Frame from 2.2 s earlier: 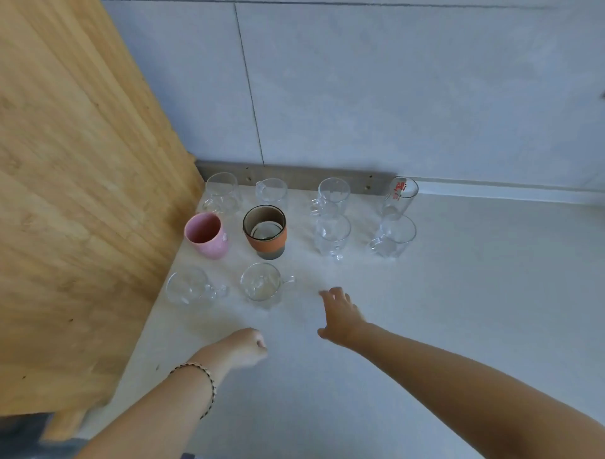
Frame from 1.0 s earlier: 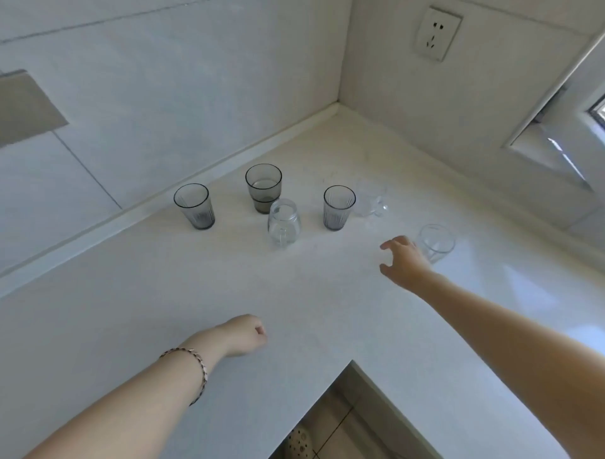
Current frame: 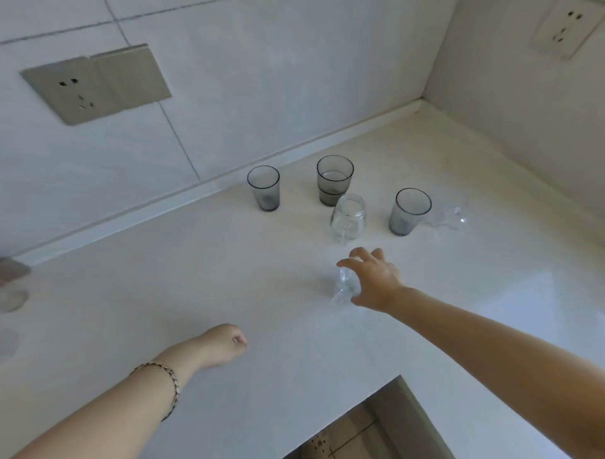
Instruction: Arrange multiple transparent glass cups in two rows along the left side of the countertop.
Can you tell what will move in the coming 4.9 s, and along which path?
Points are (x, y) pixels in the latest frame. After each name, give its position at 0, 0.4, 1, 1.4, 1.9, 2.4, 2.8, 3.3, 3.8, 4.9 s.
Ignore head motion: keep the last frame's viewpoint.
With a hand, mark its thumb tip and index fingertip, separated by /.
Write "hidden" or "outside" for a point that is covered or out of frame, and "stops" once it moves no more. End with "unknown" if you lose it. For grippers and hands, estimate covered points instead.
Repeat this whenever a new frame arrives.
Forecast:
clear faceted glass mug: (348, 283) (132, 368) outside outside stops
glass mug with black logo: (348, 217) (348, 217) (348, 217) (348, 217) (348, 217) (348, 217) (343, 220) (335, 227) (152, 339) outside
left hand: (243, 345)/(245, 350) (57, 440)/(49, 451) outside outside outside (190, 344)/(182, 351) (244, 305)/(246, 310) (225, 315)/(227, 319) (60, 433)/(60, 440) outside
right hand: (352, 294)/(336, 260) (142, 380)/(119, 346) outside outside (95, 430)/(117, 402) (309, 305)/(313, 291) (335, 216)/(356, 185) (325, 233)/(339, 206) (127, 369)/(130, 315) (56, 427)/(84, 398)

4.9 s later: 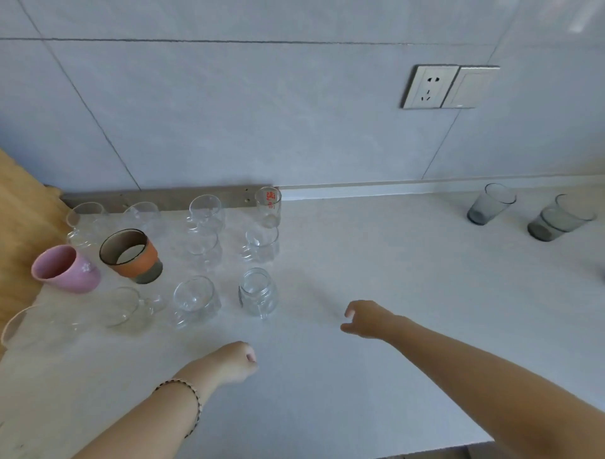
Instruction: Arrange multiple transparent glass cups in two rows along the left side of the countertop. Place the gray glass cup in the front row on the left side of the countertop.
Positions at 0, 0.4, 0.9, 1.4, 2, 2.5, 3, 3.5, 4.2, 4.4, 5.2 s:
gray ribbed glass: (491, 203) (491, 203) (491, 203) (482, 208) (371, 276) (178, 368) (4, 404) outside stops
left hand: (247, 363)/(247, 364) (361, 310)/(364, 310) (432, 265)/(440, 267) (413, 267)/(412, 271) (296, 360)/(296, 364) outside outside outside (335, 331)/(338, 336) (437, 314)/(449, 317) (572, 304)/(573, 308)
right hand: (342, 323)/(346, 312) (486, 314)/(487, 307) (520, 224)/(528, 212) (487, 210)/(495, 193) (375, 289)/(365, 245) (159, 399)/(166, 330) outside/(7, 369) (66, 425)/(90, 375) (444, 333)/(443, 320) (540, 329)/(533, 319) outside

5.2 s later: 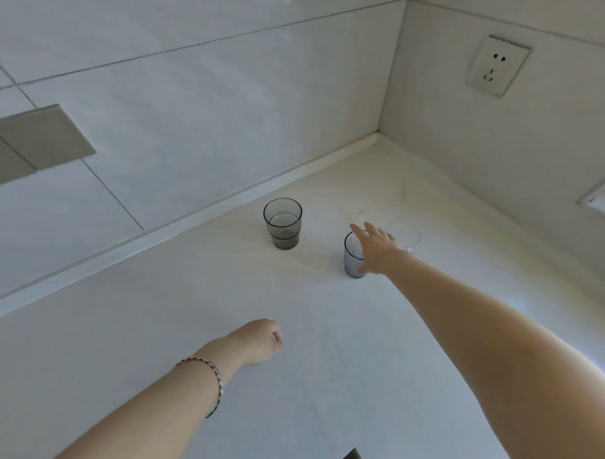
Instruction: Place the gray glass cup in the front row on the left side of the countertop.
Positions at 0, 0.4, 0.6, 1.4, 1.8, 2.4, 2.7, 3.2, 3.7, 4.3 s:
gray ribbed glass: (355, 254) (343, 277) (291, 304) outside outside outside stops
left hand: (277, 338)/(279, 343) (235, 356)/(239, 358) (182, 402)/(187, 405) outside outside outside outside outside (227, 349)/(230, 354) (200, 327)/(204, 331)
right hand: (360, 271)/(353, 223) (345, 292)/(328, 254) (290, 329)/(270, 284) outside outside outside outside (217, 443)/(225, 423) (332, 302)/(335, 292) (269, 233)/(288, 197)

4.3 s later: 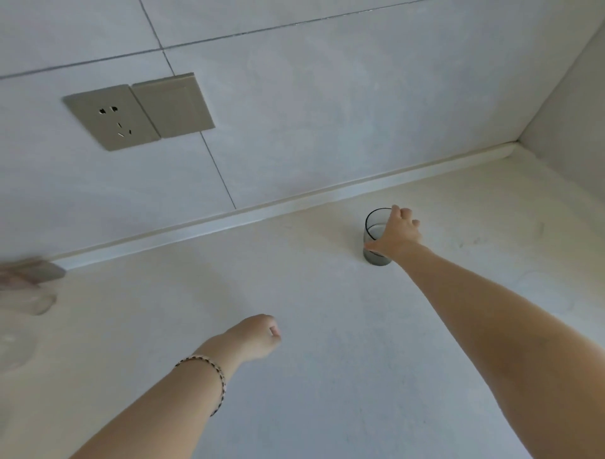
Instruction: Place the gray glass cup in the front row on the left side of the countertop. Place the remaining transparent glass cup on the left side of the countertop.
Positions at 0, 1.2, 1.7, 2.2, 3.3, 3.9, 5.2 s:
smoky gray stepped glass: (378, 236) outside outside outside stops
clear round glass mug: (527, 299) (527, 299) (527, 299) (527, 299) (527, 299) (504, 311) outside
left hand: (276, 331)/(279, 336) outside outside outside (375, 383)/(381, 390) (338, 386)/(342, 394) outside
right hand: (365, 245)/(395, 208) outside outside outside (539, 329)/(537, 304) (494, 324)/(512, 284) outside

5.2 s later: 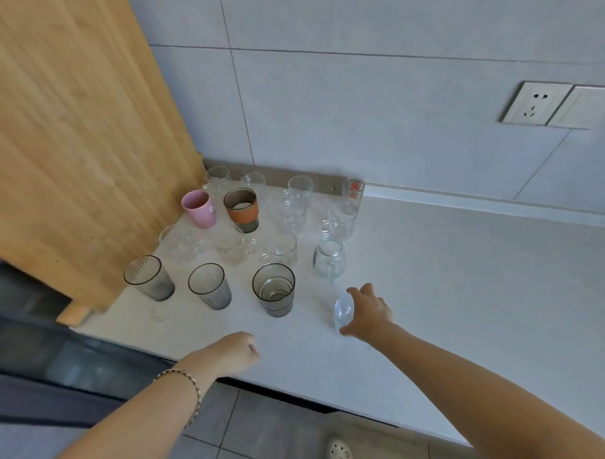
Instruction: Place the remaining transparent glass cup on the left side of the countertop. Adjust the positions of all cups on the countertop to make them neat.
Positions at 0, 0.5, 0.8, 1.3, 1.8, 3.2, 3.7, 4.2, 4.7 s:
measuring glass with red print: (353, 194) (353, 194) (353, 194) (353, 194) (353, 194) (353, 194) (353, 194) (352, 192) (338, 196)
left hand: (255, 351)/(255, 357) (269, 264)/(271, 269) (232, 221)/(228, 219) (200, 179)/(196, 179) (223, 180)/(221, 161) (232, 180)/(220, 164) (244, 171)/(235, 150) (295, 197)/(311, 175) (306, 192)/(298, 174)
right hand: (340, 329)/(348, 287) (336, 266)/(344, 255) (300, 221)/(306, 212) (255, 187)/(266, 186) (241, 184)/(264, 175) (245, 181)/(266, 168) (264, 178)/(276, 172) (336, 184)/(372, 174) (321, 191)/(349, 182)

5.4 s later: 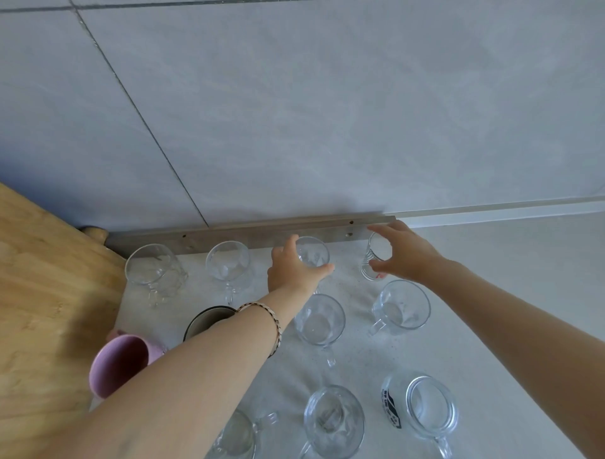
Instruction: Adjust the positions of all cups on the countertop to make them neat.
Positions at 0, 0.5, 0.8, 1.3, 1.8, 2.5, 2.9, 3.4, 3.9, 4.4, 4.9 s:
pink mug: (123, 365) (123, 365) (123, 365) (123, 365) (123, 365) (121, 385) (116, 368) (120, 376) (125, 377) (131, 380) (131, 380)
dark glass with orange sleeve: (208, 322) (208, 322) (208, 322) (208, 322) (208, 322) (208, 362) (213, 358) (212, 350) (219, 356) stops
left hand: (332, 262)/(296, 232) (337, 258)/(304, 227) (338, 263)/(306, 229) (227, 274)/(231, 263) (155, 320)/(139, 292) (145, 403)/(125, 332) (134, 387)/(125, 332) (138, 393)/(137, 332) (132, 400)/(141, 327) (159, 368)/(138, 308) (347, 336)/(316, 286)
right hand: (368, 261)/(368, 221) (368, 254)/(380, 214) (372, 259)/(387, 216) (289, 278)/(335, 234) (272, 269)/(317, 230) (183, 397)/(211, 312) (186, 394)/(230, 310) (185, 389)/(228, 306) (237, 391)/(269, 317) (380, 368)/(381, 331) (390, 337)/(397, 277)

